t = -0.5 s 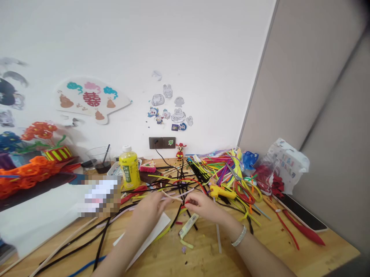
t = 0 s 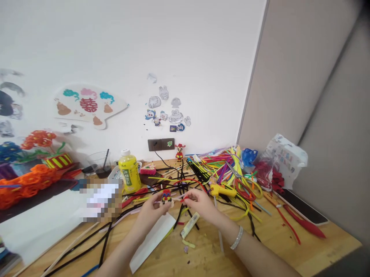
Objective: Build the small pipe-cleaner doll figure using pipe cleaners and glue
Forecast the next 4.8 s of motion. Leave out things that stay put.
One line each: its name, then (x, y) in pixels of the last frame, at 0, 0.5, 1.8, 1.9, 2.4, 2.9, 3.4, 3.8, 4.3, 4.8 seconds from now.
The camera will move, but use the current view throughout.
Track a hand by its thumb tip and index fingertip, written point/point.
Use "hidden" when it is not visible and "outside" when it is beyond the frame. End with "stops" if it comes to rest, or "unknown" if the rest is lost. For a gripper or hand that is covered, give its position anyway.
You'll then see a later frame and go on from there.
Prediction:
small pipe-cleaner doll figure: (166, 199) (178, 206) (178, 206) (178, 206) (176, 208) (177, 215) (177, 228) (179, 224) (166, 217) (162, 215)
pale pink pipe cleaner with red wrap: (185, 199) (185, 198) (185, 198) (185, 198) (182, 199) (184, 202) (183, 208) (181, 201) (172, 197) (167, 197)
yellow hot glue gun: (222, 191) (222, 191) (222, 191) (222, 191) (222, 191) (222, 191) (222, 191) (222, 191) (214, 188) (208, 181)
left hand: (170, 202)/(167, 195) (184, 211)/(179, 197) (178, 214)/(179, 196) (178, 214)/(179, 196) (182, 211)/(178, 194) (181, 214)/(180, 209) (188, 213)/(185, 225) (187, 216)/(187, 222) (172, 197)/(170, 206) (166, 195)/(167, 204)
right hand: (185, 201)/(183, 200) (186, 197)/(186, 201) (184, 202)/(184, 204) (184, 202)/(184, 205) (184, 203)/(184, 205) (186, 206)/(182, 201) (183, 218)/(179, 206) (184, 211)/(178, 203) (221, 192)/(219, 186) (202, 184)/(202, 180)

